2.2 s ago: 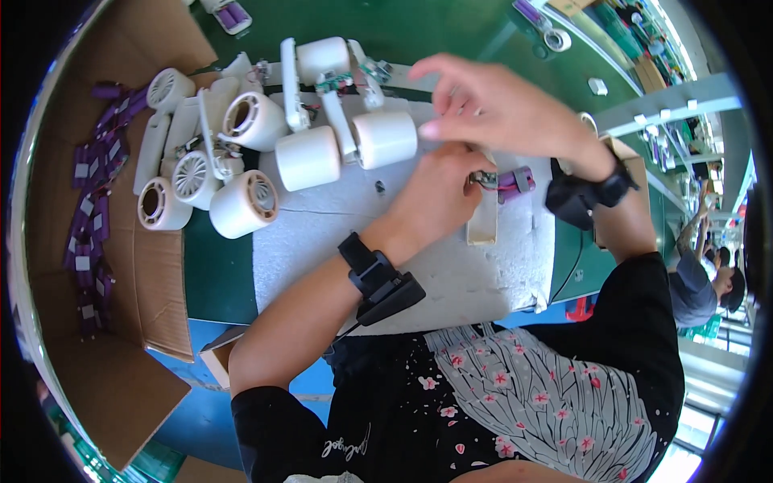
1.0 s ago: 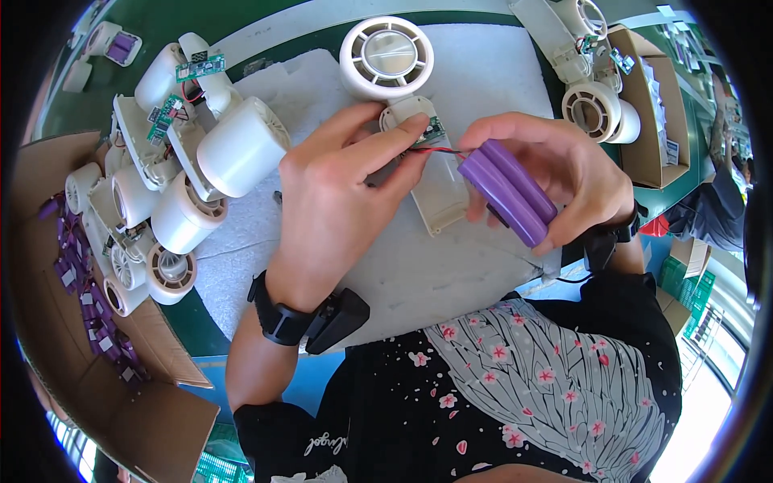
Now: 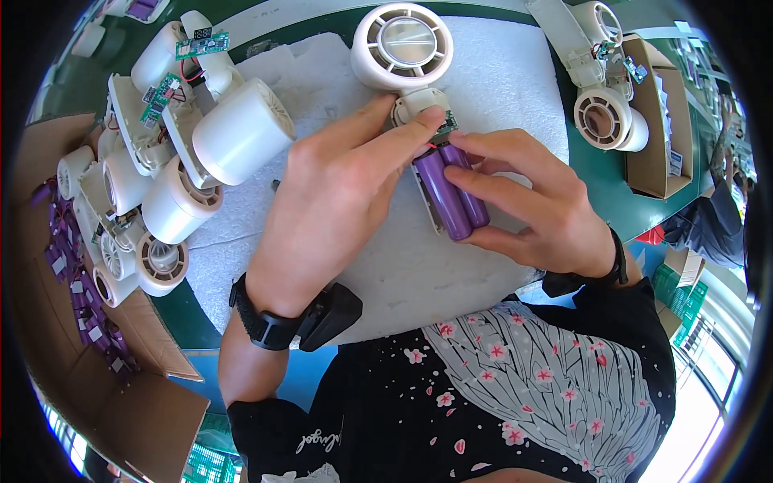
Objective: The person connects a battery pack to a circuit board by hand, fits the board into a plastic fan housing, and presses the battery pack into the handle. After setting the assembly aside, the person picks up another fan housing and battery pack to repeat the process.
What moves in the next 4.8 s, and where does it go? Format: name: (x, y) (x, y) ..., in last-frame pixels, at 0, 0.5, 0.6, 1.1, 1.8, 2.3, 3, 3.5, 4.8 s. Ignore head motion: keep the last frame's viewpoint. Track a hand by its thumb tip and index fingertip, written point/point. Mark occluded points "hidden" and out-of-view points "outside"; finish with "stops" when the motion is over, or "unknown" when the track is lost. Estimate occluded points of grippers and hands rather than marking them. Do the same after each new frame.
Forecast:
white plastic fan housing: (419, 109) (425, 108) (427, 107) (439, 109) outside stops
purple battery pack: (452, 191) (455, 184) (455, 184) (458, 179) outside stops
white plastic fan housing: (233, 106) (233, 106) (233, 106) (233, 106) (233, 106) (233, 106) (233, 106) (233, 106) (471, 43)
purple battery pack: hidden hidden hidden hidden hidden hidden hidden (98, 315) (545, 81)
small green circuit board: (202, 46) (202, 46) (202, 46) (202, 46) (202, 46) (202, 46) (202, 46) (202, 46) (473, 32)
left hand: (409, 151)/(445, 113) (413, 155)/(448, 114) (415, 161)/(443, 113) (437, 180)/(442, 111) (441, 121)/(453, 54) (84, 196)/(69, 180) (60, 266)/(65, 262) (83, 375)/(77, 356) (387, 143)/(424, 135)
right hand: (472, 231)/(455, 178) (470, 227)/(463, 187) (466, 228)/(458, 183) (464, 222)/(440, 151) (474, 52)/outside (462, 84)/(454, 65) (453, 94)/(445, 78) (450, 109)/(446, 70) (574, 22)/(515, 69)

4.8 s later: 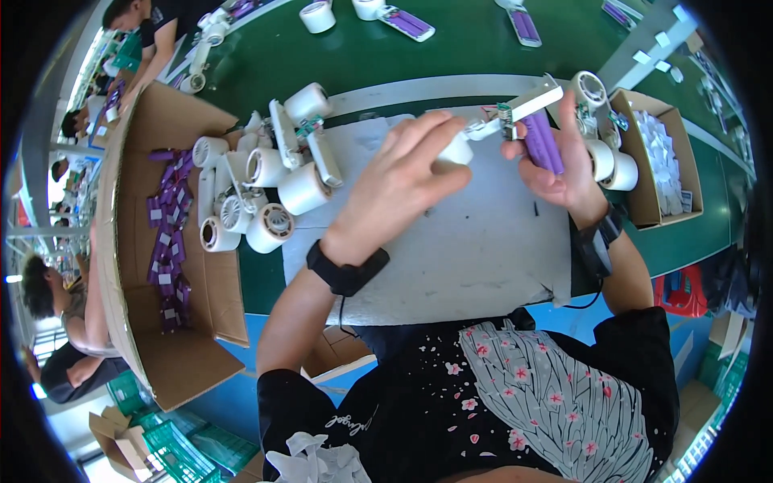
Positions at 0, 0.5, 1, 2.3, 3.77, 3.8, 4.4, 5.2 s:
white plastic fan housing: (495, 123) (480, 142) (477, 163) (478, 167) stops
purple battery pack: (541, 142) (516, 150) (509, 192) (516, 198) (517, 197) (517, 197) (516, 198) (507, 190)
small green circuit board: (498, 116) (455, 159) (455, 191) (458, 193) (455, 174) (455, 174) (458, 174) (479, 176)
left hand: (435, 183)/(455, 177) (448, 179)/(456, 164) (445, 189)/(459, 175) (464, 199)/(465, 186) (452, 193)/(460, 159) (451, 192)/(460, 159) (449, 192)/(459, 163) (453, 188)/(471, 156)
right hand: (560, 94)/(516, 136) (489, 173)/(494, 156) (483, 187)/(491, 169) (491, 207)/(493, 188) (484, 198)/(478, 189) (484, 199)/(478, 189) (486, 200)/(481, 192) (478, 186)/(472, 153)

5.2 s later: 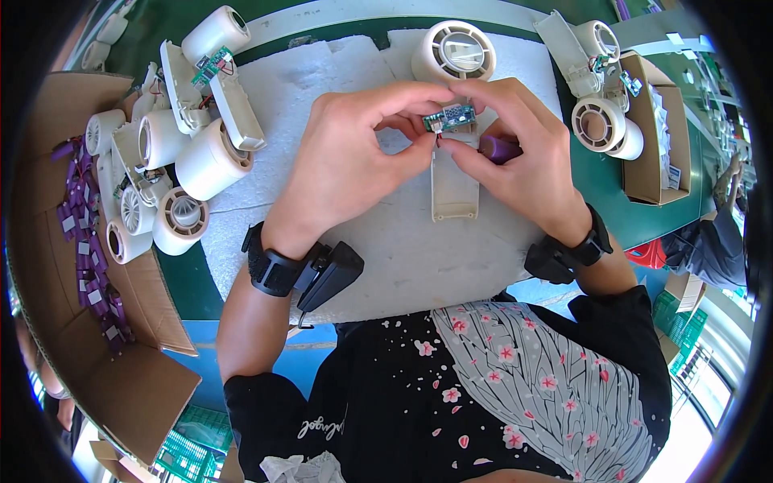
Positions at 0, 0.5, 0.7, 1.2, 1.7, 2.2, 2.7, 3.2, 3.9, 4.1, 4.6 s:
white plastic fan housing: (454, 114) (454, 114) (454, 114) (454, 114) (454, 114) (453, 116) (453, 117) (454, 116) (454, 112) (452, 120) (431, 100)
purple battery pack: (499, 147) (500, 138) (499, 137) (493, 134) (501, 135) (509, 132) (508, 136) (508, 140) (510, 175) (507, 170) (494, 133)
small green circuit board: (449, 118) (458, 115) (457, 116) (456, 117) (453, 109) (454, 115) (456, 124) (457, 124) (461, 127) (455, 133) (432, 110)
left hand: (420, 138)/(448, 96) (424, 131)/(442, 103) (423, 132)/(441, 105) (424, 132)/(440, 110) (431, 137)/(445, 95) (430, 143)/(451, 99) (436, 149)/(451, 105) (433, 145)/(444, 105) (436, 136)/(467, 111) (435, 146)/(465, 118) (419, 128)/(443, 95)
right hand: (455, 136)/(453, 93) (454, 133)/(454, 92) (452, 134)/(449, 92) (449, 129)/(448, 91) (464, 120)/(465, 96) (472, 126)/(470, 104) (474, 132)/(466, 112) (472, 130)/(464, 106) (476, 156)/(476, 114) (491, 192)/(475, 128) (511, 142)/(500, 99)

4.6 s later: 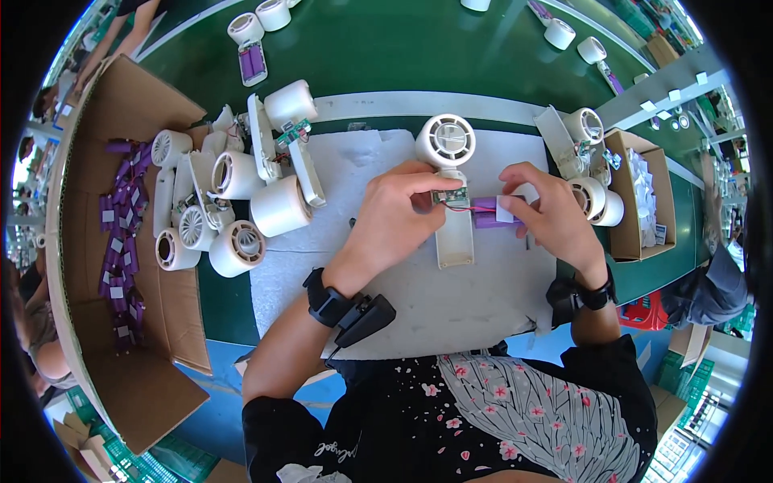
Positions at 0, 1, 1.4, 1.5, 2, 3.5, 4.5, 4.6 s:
purple battery pack: (495, 213) (488, 211) (487, 210) (487, 211) (491, 208) (493, 252) (461, 244) (460, 243)
right hand: (509, 219)/(501, 185) (503, 217)/(507, 213) (503, 218)/(507, 212) (503, 217)/(507, 210) (605, 179)/(606, 164) (503, 302)/(472, 215) (475, 282)/(462, 229) (476, 281)/(462, 230)

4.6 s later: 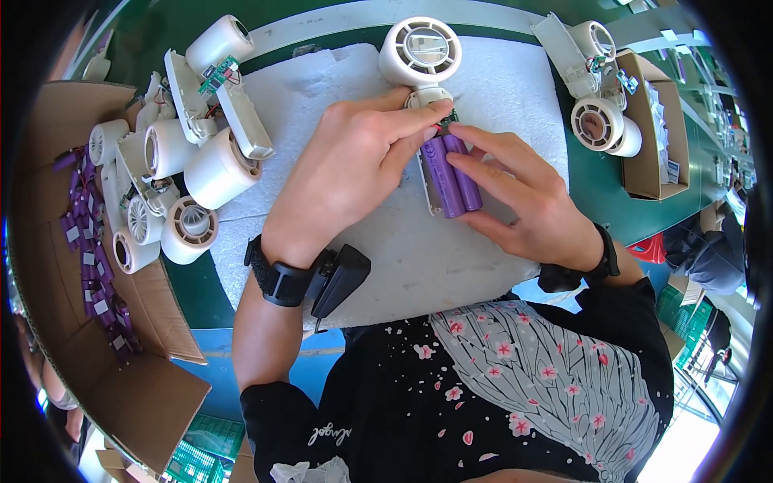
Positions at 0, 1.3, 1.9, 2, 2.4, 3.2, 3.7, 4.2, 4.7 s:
white plastic fan housing: (429, 106) (427, 120) (417, 96) (411, 92) (354, 112) hidden hidden hidden hidden
purple battery pack: (451, 176) (442, 167) (439, 160) (437, 165) (422, 170) outside stops
white plastic fan housing: (230, 82) (230, 82) (230, 82) (230, 82) (230, 82) (217, 59) (325, 15) (451, 98) (445, 105)
small green circuit board: (443, 120) (428, 119) (433, 116) (433, 118) (422, 115) hidden hidden hidden hidden
left hand: (425, 131)/(448, 103) (424, 169)/(438, 104) (425, 165)/(441, 102) (427, 164)/(442, 103) (433, 140)/(447, 78) (284, 73)/(261, 74) (322, 67)/(327, 49) (195, 223)/(183, 202) (111, 291)/(121, 294)
right hand: (472, 219)/(451, 159) (455, 198)/(449, 144) (458, 205)/(437, 137) (458, 208)/(437, 141) (459, 180)/(435, 114) (451, 100)/(446, 79) (455, 87)/(450, 49) (459, 80)/(459, 24) (451, 84)/(455, 24)

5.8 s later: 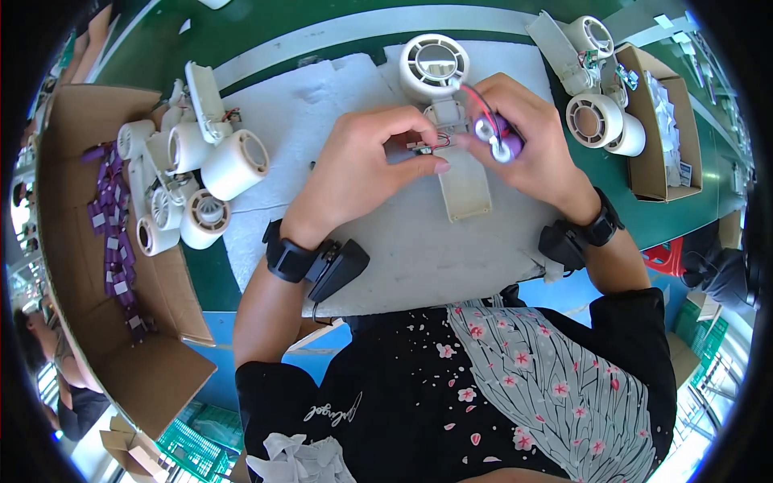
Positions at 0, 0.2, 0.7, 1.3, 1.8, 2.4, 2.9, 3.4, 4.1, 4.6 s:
white plastic fan housing: (448, 122) (453, 125) (461, 132) (460, 136) (463, 134) (452, 138) stops
purple battery pack: (498, 136) (491, 169) (495, 179) (499, 170) (502, 166) (508, 151) (500, 160) (500, 165) (500, 173) (505, 169)
small green circuit board: (422, 149) (432, 159) (435, 153) hidden hidden (429, 149) hidden hidden (434, 151) (438, 155)
left hand: (437, 169)/(429, 146) (440, 175)/(434, 151) (442, 171)/(451, 143) (433, 154)/(455, 149) (454, 172)/(459, 151) (429, 175)/(437, 150) (443, 167)/(439, 152) (437, 150)/(431, 151) (421, 173)/(436, 143) (421, 173)/(436, 153)
right hand: (463, 139)/(479, 118) (461, 158)/(469, 144) (476, 171)/(469, 155) (480, 162)/(478, 149) (479, 168)/(479, 151) (492, 138)/(488, 109) (467, 163)/(466, 146) (458, 169)/(457, 161) (460, 181)/(462, 170) (464, 175)/(465, 168)

